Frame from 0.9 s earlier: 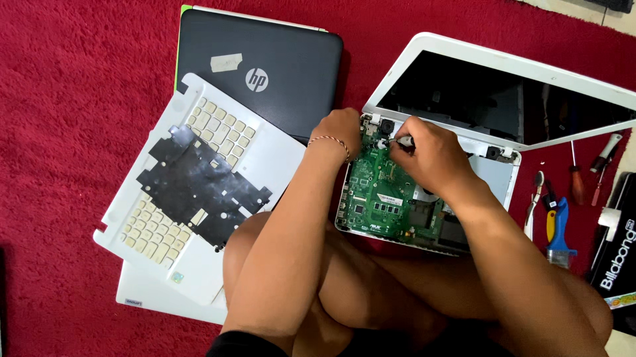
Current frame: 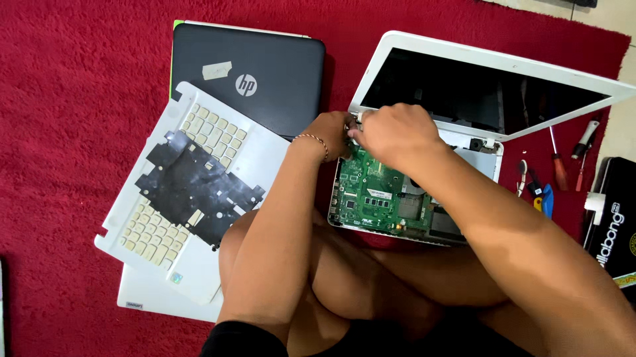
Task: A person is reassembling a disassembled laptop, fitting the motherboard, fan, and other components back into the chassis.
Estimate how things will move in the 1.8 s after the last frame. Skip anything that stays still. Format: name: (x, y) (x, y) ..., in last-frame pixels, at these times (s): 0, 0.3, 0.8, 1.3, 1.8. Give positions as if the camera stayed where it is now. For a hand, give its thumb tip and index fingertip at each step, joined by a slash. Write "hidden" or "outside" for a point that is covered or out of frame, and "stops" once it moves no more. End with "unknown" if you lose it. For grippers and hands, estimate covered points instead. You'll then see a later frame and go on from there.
left hand: (346, 156)/(352, 136) (350, 156)/(356, 130) (365, 143)/(372, 117) (369, 138)/(380, 103) (357, 142)/(358, 134)
right hand: (360, 134)/(377, 128) (351, 142)/(366, 119) (364, 127)/(379, 116) (368, 126)/(380, 107) (368, 133)/(374, 120)

